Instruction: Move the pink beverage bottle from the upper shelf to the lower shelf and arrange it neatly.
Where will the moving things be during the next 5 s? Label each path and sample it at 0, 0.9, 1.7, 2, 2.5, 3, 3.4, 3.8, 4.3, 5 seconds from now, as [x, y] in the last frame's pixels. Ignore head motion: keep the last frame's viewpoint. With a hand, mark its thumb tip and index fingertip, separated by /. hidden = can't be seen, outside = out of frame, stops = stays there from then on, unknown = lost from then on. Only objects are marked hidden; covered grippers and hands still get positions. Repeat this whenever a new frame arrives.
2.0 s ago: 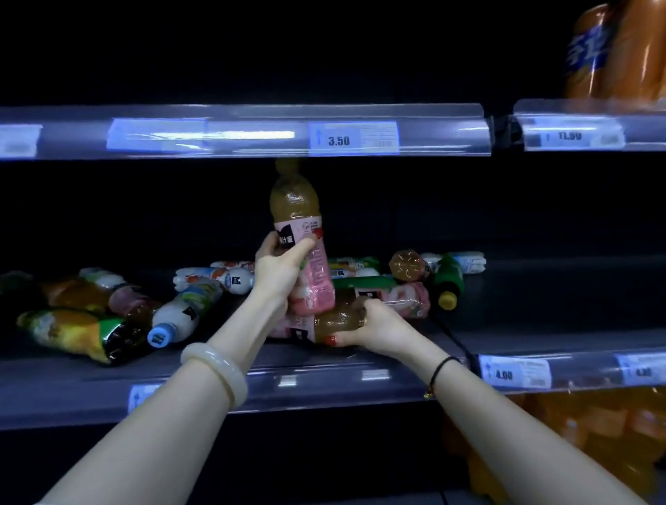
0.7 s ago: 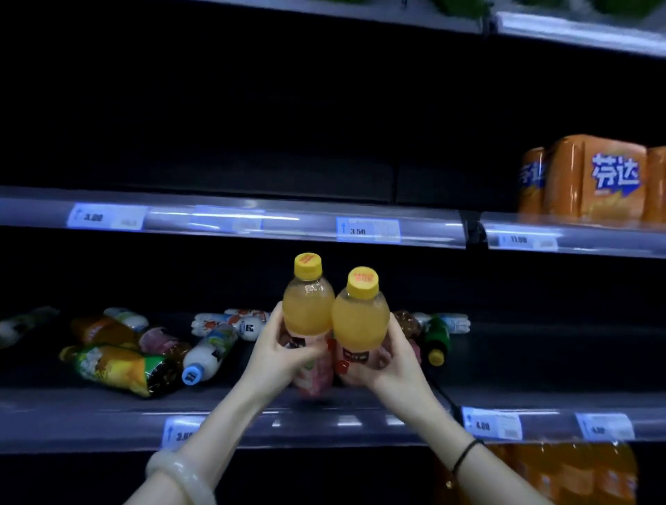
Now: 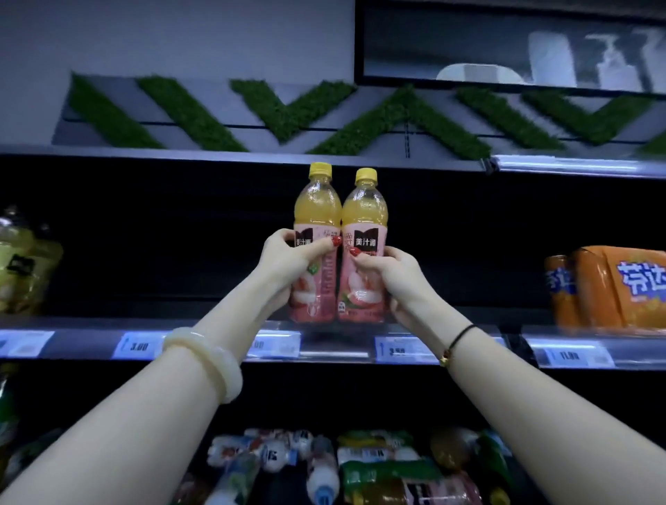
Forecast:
pink peach juice bottle: [316, 245] [302, 275] stops
pink peach juice bottle: [363, 248] [335, 276] [330, 270] stops
pink peach juice bottle: [416, 491] [416, 491] [416, 491] [416, 491] [408, 495] [395, 450] [389, 451] [390, 451] [391, 455] [386, 445]
pink peach juice bottle: [451, 448] [451, 448] [451, 448] [451, 448] [451, 448] [447, 448] [444, 447] [454, 440] [470, 464] [449, 456]
left hand: [337, 241]/[313, 238] [318, 285]/[307, 291] [303, 259]/[298, 249] [341, 340]/[340, 342] outside/[370, 503] [424, 473]/[400, 443] [412, 469]/[391, 438] [412, 469]/[390, 436] [423, 473]/[394, 440] [410, 491]/[388, 433]
right hand: [352, 260]/[354, 255] [322, 289]/[344, 286] [341, 262]/[341, 257] [352, 336]/[342, 331] outside/[393, 475] [398, 430]/[401, 440] [439, 419]/[453, 440] [446, 421]/[442, 438] [455, 468]/[452, 456] [432, 496]/[436, 436]

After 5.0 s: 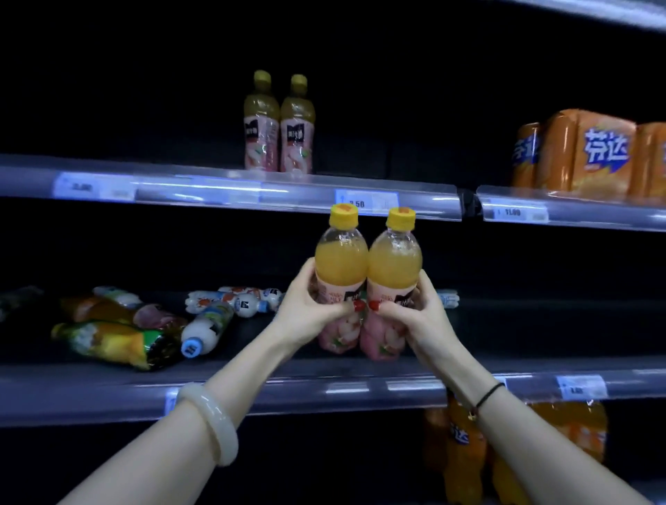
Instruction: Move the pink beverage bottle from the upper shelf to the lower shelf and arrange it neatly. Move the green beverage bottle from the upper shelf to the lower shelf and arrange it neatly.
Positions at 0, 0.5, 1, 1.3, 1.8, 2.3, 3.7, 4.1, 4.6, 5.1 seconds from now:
pink peach juice bottle: [340, 281] [261, 147] [259, 71] [266, 119] [266, 113] [267, 132] stops
pink peach juice bottle: [391, 284] [320, 173] [310, 81] [311, 119] [307, 114] [307, 136] stops
green Sprite bottle: [361, 324] [361, 324] [361, 324] [361, 324] [361, 324] [361, 324] [383, 289] [426, 288] [459, 287] [460, 286]
green Sprite bottle: [423, 309] [423, 309] [423, 309] [423, 309] [423, 309] [423, 309] [434, 308] [470, 283] [494, 284] [493, 284]
left hand: [356, 308]/[342, 269] [277, 168]/[262, 143] [277, 76]/[262, 64] [278, 123]/[258, 120] [277, 125]/[251, 98] [238, 317]/[231, 309] [404, 293]/[388, 280] [443, 296]/[428, 277] [478, 291]/[454, 280] [473, 290]/[456, 282]
right hand: [372, 310]/[384, 272] [294, 185]/[311, 162] [288, 90]/[311, 77] [296, 120]/[319, 119] [302, 133]/[332, 116] [284, 330]/[281, 326] [435, 326]/[420, 297] [451, 278]/[456, 272] [479, 290]/[481, 282] [482, 289]/[480, 284]

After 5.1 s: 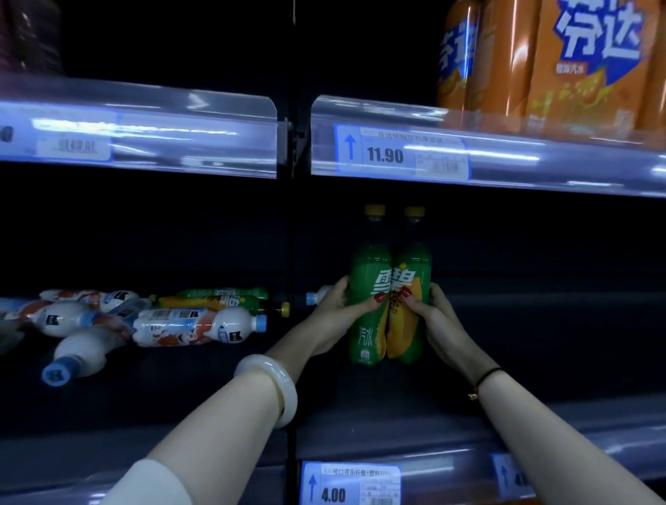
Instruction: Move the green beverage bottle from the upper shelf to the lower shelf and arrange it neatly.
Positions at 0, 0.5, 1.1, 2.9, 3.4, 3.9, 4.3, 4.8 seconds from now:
white bottle with green label: [325, 297] [325, 297] [338, 304] [303, 313] [222, 322] outside outside outside
white bottle with red label: [198, 327] [198, 327] [198, 327] hidden [188, 328] outside outside outside
left hand: [384, 296]/[370, 282] [312, 299]/[313, 286] [323, 311]/[319, 302] unknown
right hand: [402, 293]/[406, 283] [405, 294]/[406, 281] [405, 295]/[404, 282] [286, 319]/[303, 301] [197, 326]/[217, 282] outside unknown

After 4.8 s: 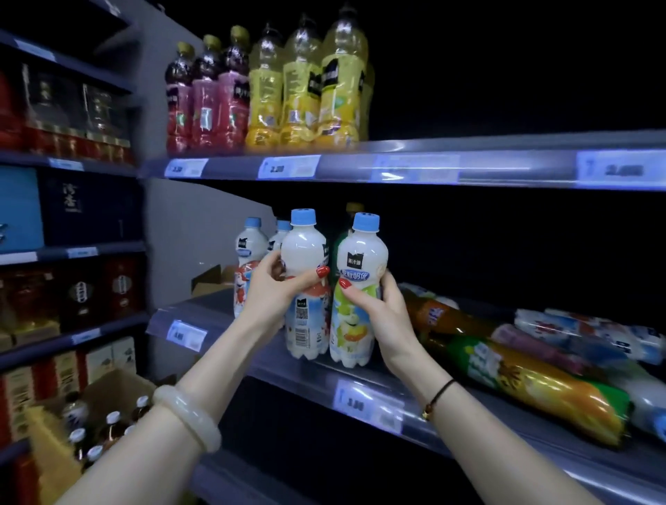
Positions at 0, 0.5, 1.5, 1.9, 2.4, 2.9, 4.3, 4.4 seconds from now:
green Sprite bottle: [344, 239] [344, 239] [344, 239] [344, 239] [365, 277] [422, 291] outside outside
green Sprite bottle: [531, 383] [531, 383] [531, 383] [531, 383] [533, 381] [518, 316] hidden hidden
white bottle with green label: [357, 291] [291, 279] [285, 275] [279, 272] stops
white bottle with red label: [305, 284] [233, 268] [256, 270] stops
left hand: [322, 275]/[311, 255] [242, 257]/[233, 246] [270, 258]/[259, 244] [260, 253]/[250, 237] [371, 308]/[360, 281] [443, 305]/[427, 283] unknown
right hand: [339, 285]/[352, 263] [273, 271]/[296, 255] [268, 268]/[289, 258] [303, 273]/[304, 264] [440, 345]/[467, 315] [474, 306]/[504, 300] unknown

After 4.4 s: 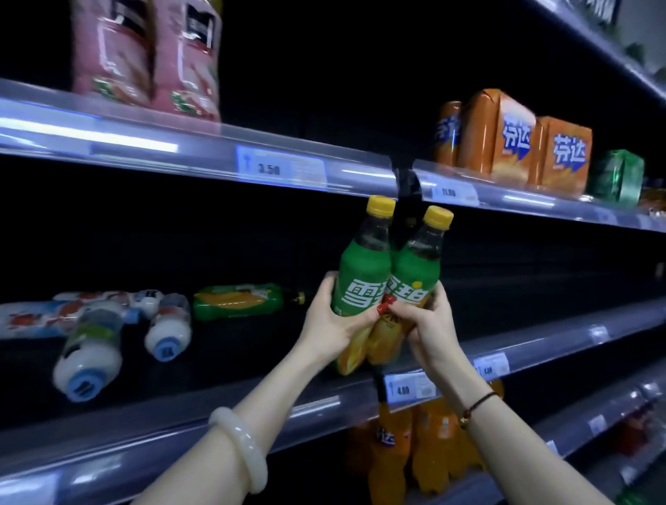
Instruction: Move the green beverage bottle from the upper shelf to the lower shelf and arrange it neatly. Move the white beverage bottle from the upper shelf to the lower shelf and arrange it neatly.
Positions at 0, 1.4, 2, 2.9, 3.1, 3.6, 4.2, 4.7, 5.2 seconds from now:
green Sprite bottle: [363, 286] [392, 277] [391, 283] [391, 283] [391, 283] [391, 283] hidden hidden hidden
green Sprite bottle: [409, 288] [418, 276] [413, 287] [413, 287] [413, 287] hidden hidden hidden hidden
white bottle with green label: [91, 351] [91, 351] [91, 351] [105, 303] [125, 304] [52, 322] hidden hidden hidden
white bottle with red label: [169, 326] [169, 326] [169, 326] [185, 306] [185, 307] [151, 309] hidden outside outside
left hand: [380, 310]/[356, 282] [407, 285]/[376, 269] [241, 319]/[235, 297] [113, 240]/[99, 256] [152, 260]/[135, 263] [99, 327]/[57, 285] unknown
right hand: [386, 310]/[401, 279] [407, 287]/[420, 264] [268, 348]/[250, 315] [182, 248]/[182, 259] [162, 288]/[177, 279] [115, 338]/[139, 286] unknown

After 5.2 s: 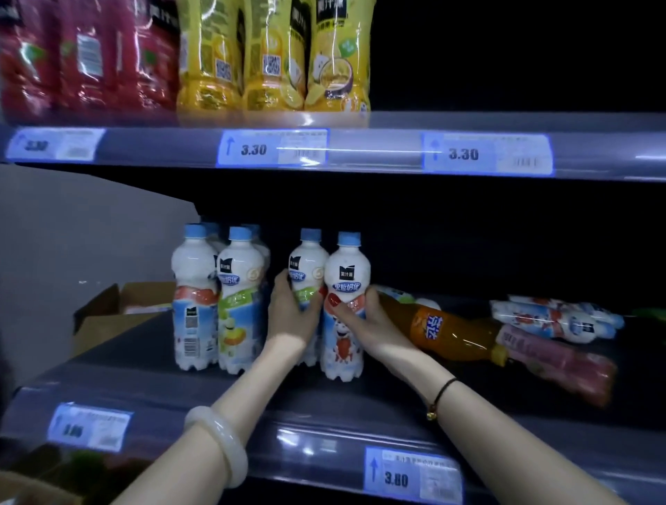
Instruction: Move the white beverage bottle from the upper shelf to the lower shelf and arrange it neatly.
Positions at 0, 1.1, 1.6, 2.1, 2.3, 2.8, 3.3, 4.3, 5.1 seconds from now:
pink peach juice bottle: [552, 361] [552, 361] [552, 361] [552, 361] [552, 361] [552, 361] [552, 361] [600, 365] outside
white bottle with green label: [307, 297] [395, 298] stops
white bottle with red label: [346, 306] [439, 308] [440, 308] [435, 307] [418, 306] [364, 297] stops
white bottle with green label: hidden [304, 300] [332, 292] [349, 302] [328, 294] [293, 280] [291, 287] stops
orange Fanta bottle: [442, 332] [442, 332] [442, 332] [442, 332] [442, 332] [442, 332] [442, 332] [498, 327] outside
left hand: [320, 293]/[297, 268] [320, 331]/[302, 303] [329, 244]/[311, 246] [373, 304]/[334, 261] [347, 294]/[319, 260] [315, 306]/[277, 260] [361, 291]/[341, 264] [519, 369]/[510, 311] outside
right hand: [330, 301]/[343, 289] [431, 307]/[437, 289] [431, 308]/[440, 289] [428, 313]/[425, 289] [409, 308]/[405, 286] [355, 299]/[361, 283] [440, 341]/[452, 306] [568, 365]/[570, 358] outside

